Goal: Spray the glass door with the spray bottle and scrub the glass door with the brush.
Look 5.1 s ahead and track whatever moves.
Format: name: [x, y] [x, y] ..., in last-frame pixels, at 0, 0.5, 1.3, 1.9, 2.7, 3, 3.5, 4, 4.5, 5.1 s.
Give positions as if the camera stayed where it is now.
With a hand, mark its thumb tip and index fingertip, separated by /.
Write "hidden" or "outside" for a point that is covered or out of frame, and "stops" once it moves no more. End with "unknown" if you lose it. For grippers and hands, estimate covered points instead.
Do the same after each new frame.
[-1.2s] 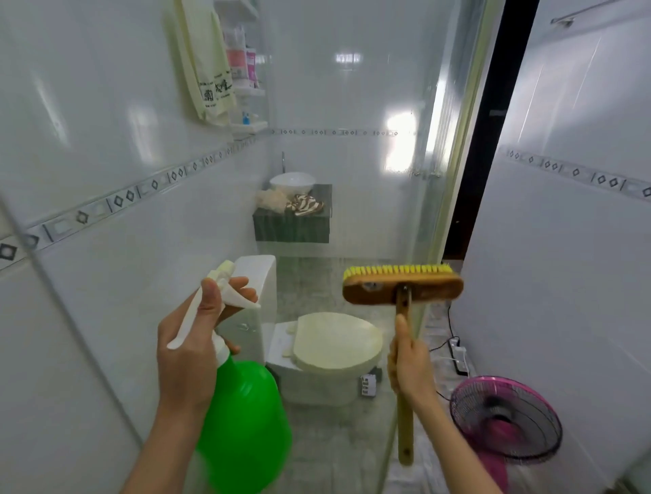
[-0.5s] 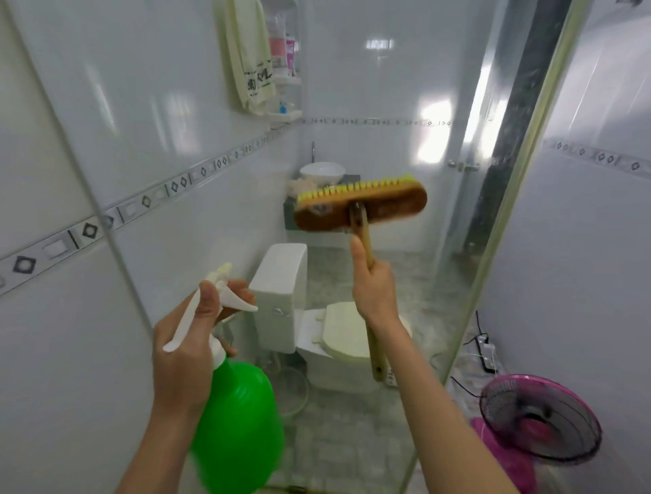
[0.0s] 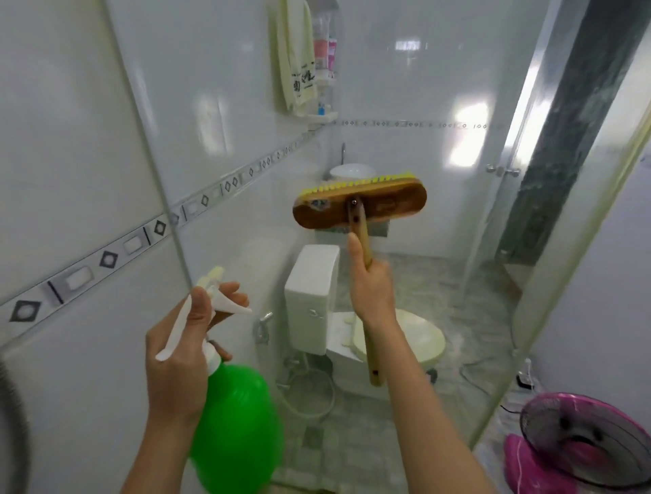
green spray bottle: [233, 406] [160, 417] [91, 446] [145, 433] [239, 477] [285, 458] [296, 426] [203, 457] [216, 440] [328, 416]
wooden scrub brush with yellow bristles: [358, 216] [267, 213] [224, 281] [255, 189] [391, 303] [406, 295] [370, 258] [262, 290] [325, 216] [456, 255]
left hand: [195, 282]/[234, 282] [111, 317]/[161, 308] [46, 349]/[112, 330] [106, 336]/[162, 324] [246, 360]/[257, 397] [286, 362]/[302, 363] [262, 319]/[291, 315] [170, 345]/[208, 339] [191, 335]/[226, 325] [304, 309]/[330, 314]
right hand: [350, 238]/[349, 277] [268, 237]/[289, 270] [223, 300]/[255, 319] [254, 212]/[278, 250] [384, 322]/[398, 358] [400, 319]/[407, 351] [368, 286]/[380, 320] [269, 311]/[287, 333] [321, 244]/[334, 277] [447, 279]/[440, 316]

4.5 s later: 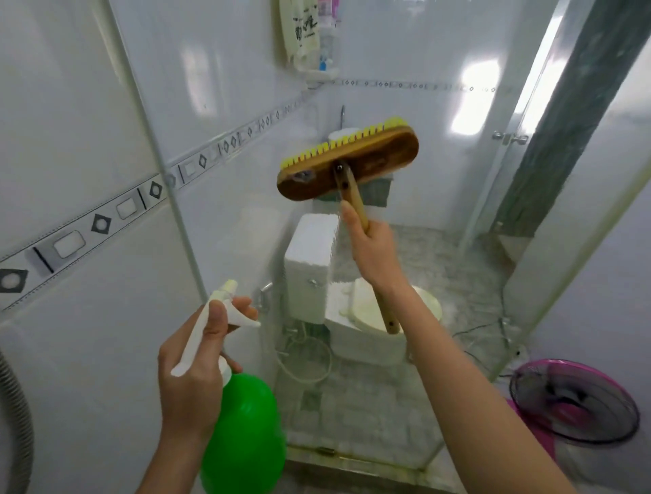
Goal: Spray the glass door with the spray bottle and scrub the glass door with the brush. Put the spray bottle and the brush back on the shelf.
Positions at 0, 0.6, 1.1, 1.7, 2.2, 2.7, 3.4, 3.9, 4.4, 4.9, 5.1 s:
green spray bottle: [242, 415] [360, 389] [491, 374] [528, 390] [536, 491] outside hidden hidden hidden hidden hidden
wooden scrub brush with yellow bristles: [346, 176] [488, 221] [564, 206] [551, 301] [468, 318] [383, 420] hidden hidden hidden hidden hidden
left hand: [208, 304]/[244, 294] [333, 277]/[358, 283] [443, 267]/[452, 266] [477, 285]/[481, 281] [459, 377]/[458, 362] outside unknown
right hand: [342, 207]/[353, 244] [477, 247]/[465, 286] [553, 239]/[544, 280] [562, 320]/[550, 356] [480, 340]/[475, 367] [394, 439]/[425, 471] unknown

